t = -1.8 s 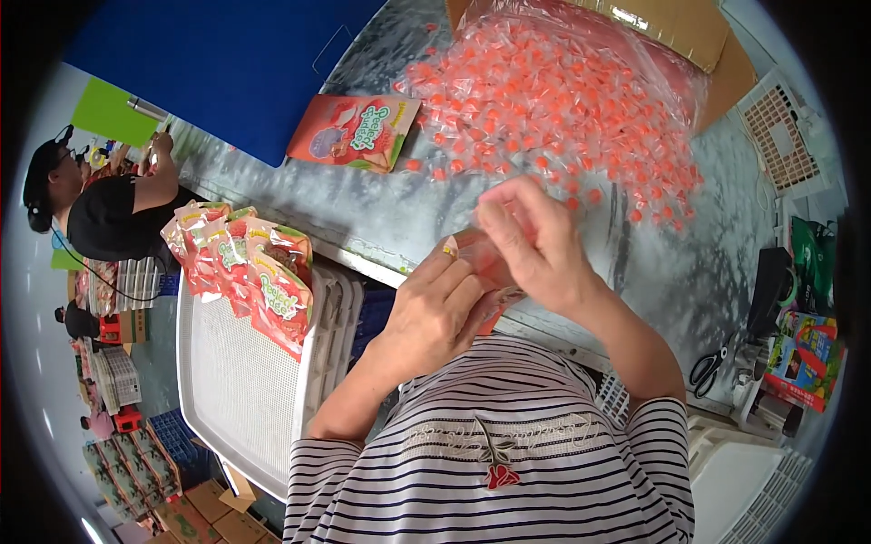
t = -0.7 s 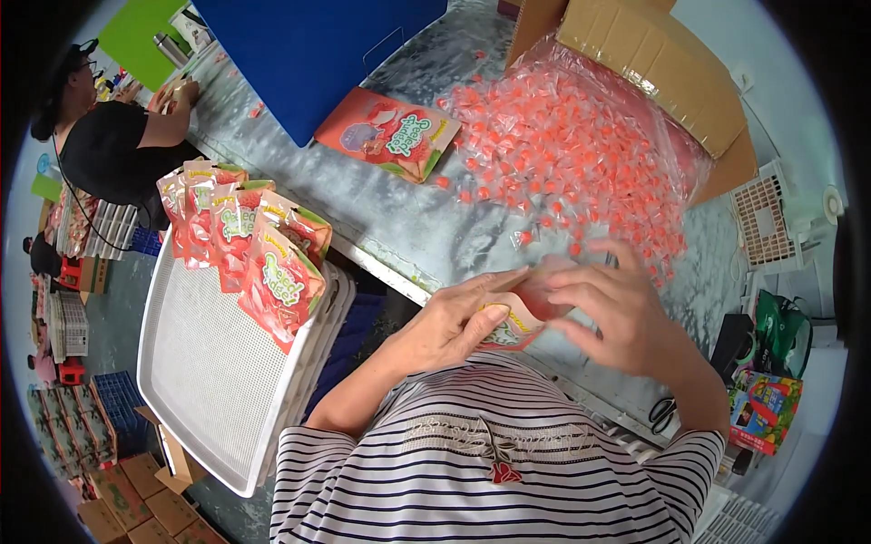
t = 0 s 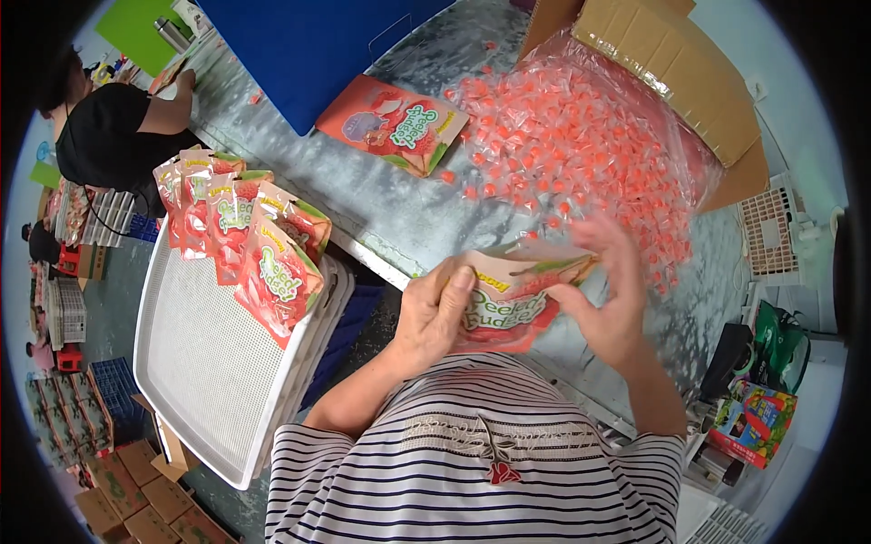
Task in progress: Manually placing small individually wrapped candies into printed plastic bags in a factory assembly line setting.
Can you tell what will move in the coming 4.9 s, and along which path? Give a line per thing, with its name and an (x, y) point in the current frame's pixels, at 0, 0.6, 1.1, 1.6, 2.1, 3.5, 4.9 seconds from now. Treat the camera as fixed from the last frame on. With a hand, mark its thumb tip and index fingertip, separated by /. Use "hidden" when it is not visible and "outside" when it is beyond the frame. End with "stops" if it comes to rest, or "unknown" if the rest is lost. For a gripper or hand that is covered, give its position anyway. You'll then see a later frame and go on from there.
red Peeled Fudge pouch: (509, 299) (499, 306) (500, 316) (327, 290) (284, 289) stops
red Peeled Fudge pouch: (279, 279) (279, 279) (279, 279) (254, 278) (270, 239) (235, 268) (235, 268)
red Peeled Fudge pouch: (395, 125) (395, 125) (395, 125) (395, 125) (395, 125) (434, 162) (465, 326)
left hand: (471, 274)/(491, 261) (466, 259)/(473, 280) (489, 284)/(492, 274) (257, 275)/(213, 256) (269, 265)/(238, 255) (328, 256)/(312, 229) (472, 355)/(485, 342)
right hand: (561, 266)/(586, 224) (551, 269)/(544, 275) (521, 292)/(512, 278) (353, 263)/(353, 257) (329, 197)/(330, 193) (483, 168)/(485, 173) (501, 333)/(501, 326)

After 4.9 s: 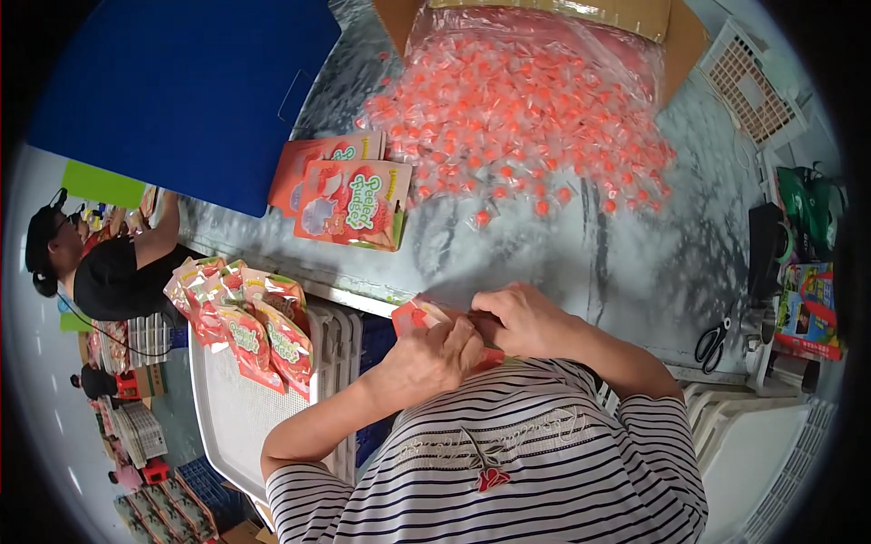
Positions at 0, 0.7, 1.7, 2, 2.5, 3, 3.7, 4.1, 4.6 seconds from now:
red Peeled Fudge pouch: (438, 330) (459, 337) (458, 336) (465, 334) (465, 340) (465, 339) (465, 340) (469, 336) (471, 324)
handful of wrapped red candies: (542, 201) (542, 193) (535, 226) (538, 230) (550, 235) (550, 235) (551, 271) (537, 255) (547, 252)
left hand: (454, 355)/(460, 339) (454, 342)/(450, 331) (454, 336)/(456, 323) (460, 334)/(464, 319) (456, 339)/(459, 324) (458, 337)/(458, 325) (451, 334)/(452, 321) (457, 334)/(457, 320) (467, 320)/(463, 305)
right hand: (478, 325)/(478, 318) (521, 220)/(525, 185) (519, 254)/(518, 222) (526, 248)/(525, 225) (485, 230)/(477, 213) (562, 253)/(552, 233) (540, 289)/(548, 247) (531, 255)/(532, 239) (532, 235)/(532, 237)

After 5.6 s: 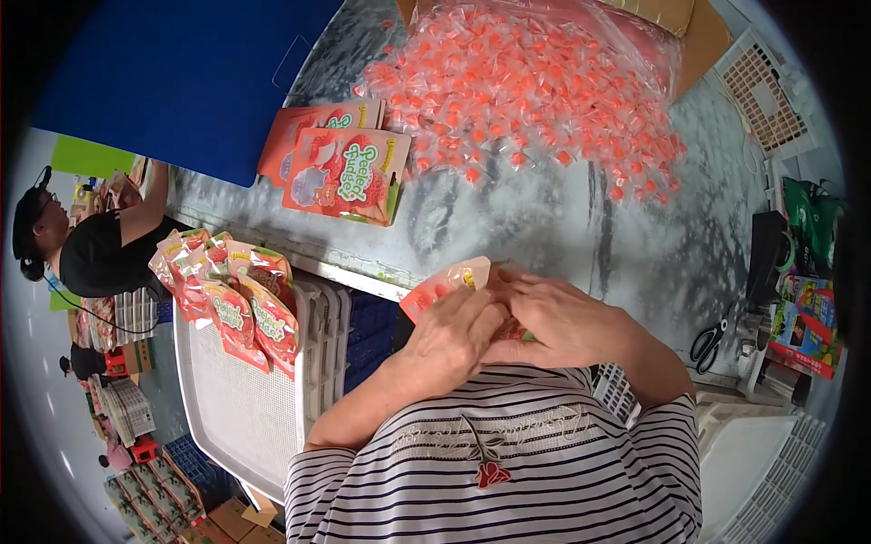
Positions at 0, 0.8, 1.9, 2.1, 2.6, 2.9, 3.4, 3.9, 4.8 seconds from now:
red Peeled Fudge pouch: (465, 299) (404, 275) (341, 261) (347, 263) (363, 289) (398, 298) (420, 291) (490, 270) (459, 266)
handful of wrapped red candies: hidden (444, 163) (435, 165) (434, 178) (499, 240) (495, 244) (523, 252) (532, 210) (483, 264)
left hand: (494, 334)/(498, 312) (358, 270)/(349, 267) (327, 279)/(316, 280) (331, 279)/(324, 286) (362, 307)/(348, 302) (399, 309)/(384, 312) (430, 313)/(414, 308) (499, 281)/(483, 274) (474, 306)/(473, 288)
right hand: (487, 352)/(507, 311) (467, 300)/(463, 284) (416, 202)/(409, 171) (419, 202)/(421, 190) (523, 235)/(522, 215) (515, 257)/(530, 204) (511, 267)/(505, 252) (535, 156)/(514, 143) (479, 300)/(475, 255)

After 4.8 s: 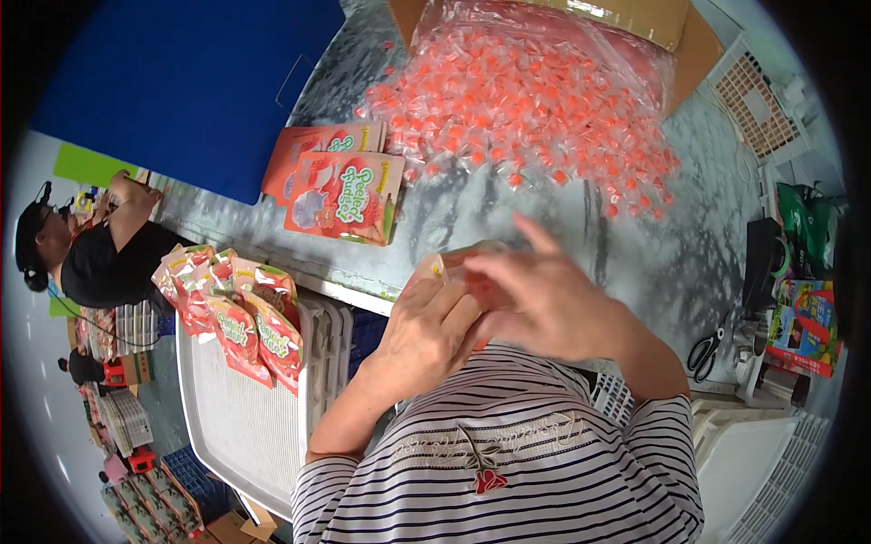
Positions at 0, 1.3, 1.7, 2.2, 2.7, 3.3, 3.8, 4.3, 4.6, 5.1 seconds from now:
red Peeled Fudge pouch: (460, 286) (402, 298) (407, 300) (406, 301) (406, 302) (408, 302) (459, 288) (438, 291) (437, 297) (453, 275)
handful of wrapped red candies: (533, 173) (528, 182) (512, 211) (508, 224) (508, 224) (499, 239) (500, 218) (442, 254) (464, 260) hidden
left hand: (474, 323)/(474, 306) (398, 314)/(387, 315) (399, 312)/(388, 316) (398, 313)/(389, 315) (397, 316)/(386, 316) (405, 318)/(393, 318) (462, 310)/(447, 303) (463, 303)/(462, 289) (490, 323)/(479, 318) (462, 306)/(452, 302)
right hand: (480, 318)/(475, 275) (501, 201)/(517, 166) (490, 224)/(498, 192) (559, 205)/(550, 189) (547, 205)/(547, 191) (487, 250)/(483, 230) (491, 188)/(478, 183) (462, 259)/(444, 242) (456, 235)/(441, 218) (552, 226)/(513, 195)

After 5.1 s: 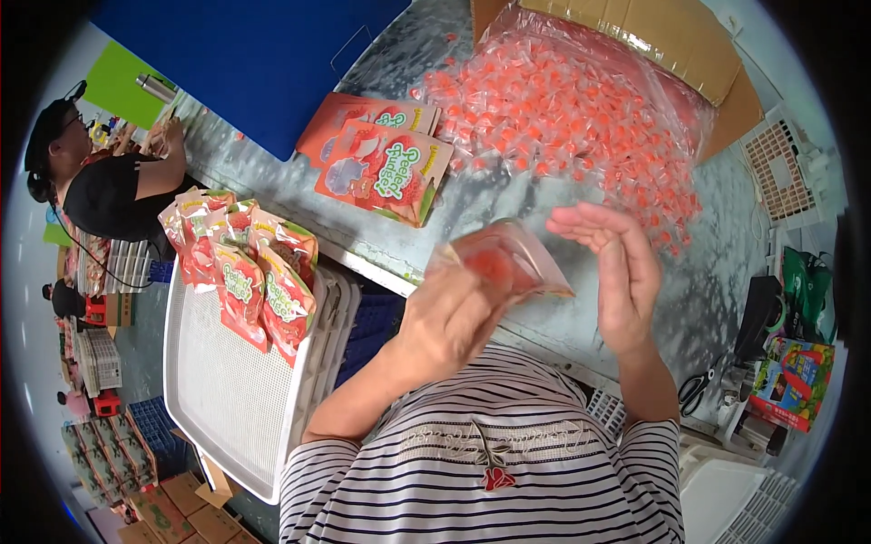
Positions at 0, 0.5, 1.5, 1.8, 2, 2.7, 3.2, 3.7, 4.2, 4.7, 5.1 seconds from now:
red Peeled Fudge pouch: (501, 268) (509, 279) (522, 278) (524, 287) (490, 303) (479, 316) (447, 317) (410, 318) (298, 324) (187, 308) (222, 269)
left hand: (501, 300)/(497, 293) (500, 310)/(495, 300) (523, 304)/(507, 303) (474, 281)/(427, 229) (455, 289)/(453, 265) (457, 288)/(452, 308) (426, 281)/(438, 275) (376, 285)/(388, 272) (271, 295)/(291, 313) (152, 292)/(155, 284) (227, 285)/(213, 280)
right hand: (608, 238)/(577, 204) (628, 294)/(575, 241) (548, 293)/(547, 252) (554, 273)/(550, 281) (538, 268)/(526, 272) (529, 263)/(516, 251) (490, 243)/(482, 249) (456, 239)/(462, 246) (338, 280)/(328, 265) (204, 281)/(205, 274) (293, 257)/(293, 256)

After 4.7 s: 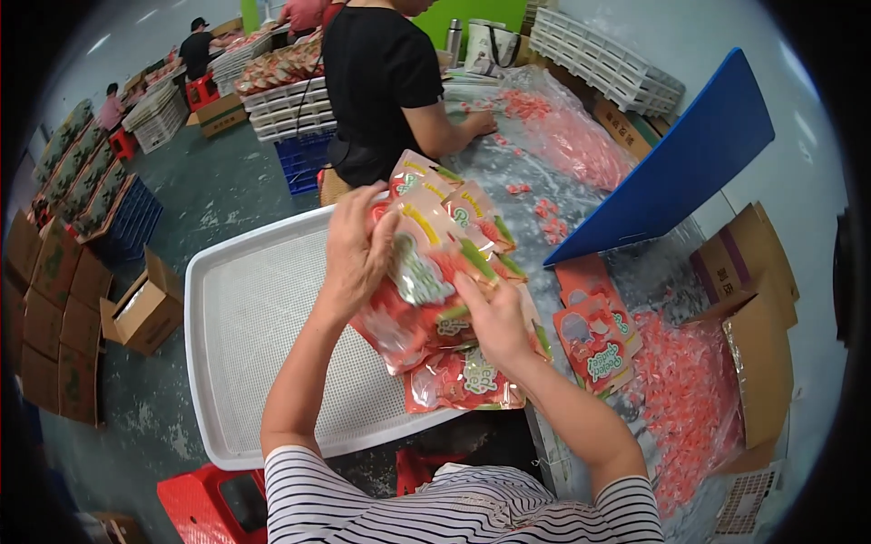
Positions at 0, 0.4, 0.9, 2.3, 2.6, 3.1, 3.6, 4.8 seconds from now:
red Peeled Fudge pouch: (415, 279) (402, 252) (421, 269) stops
red Peeled Fudge pouch: (596, 348) (596, 348) (596, 348) (585, 448) (574, 449) (560, 448) (558, 469) (565, 475)
left hand: (394, 214)/(386, 204) (390, 267)/(378, 245) (571, 384)/(585, 355) (580, 487)/(575, 488) (567, 492)/(596, 479) (554, 487)/(565, 482) (552, 505)/(563, 501) (577, 469)/(584, 468)
right hand: (452, 279)/(445, 269) (519, 346)/(510, 340) (585, 463)/(575, 458) (580, 476)/(572, 479) (574, 482)/(570, 480) (568, 475)/(563, 470) (572, 471)/(571, 467) (640, 496)/(641, 487)

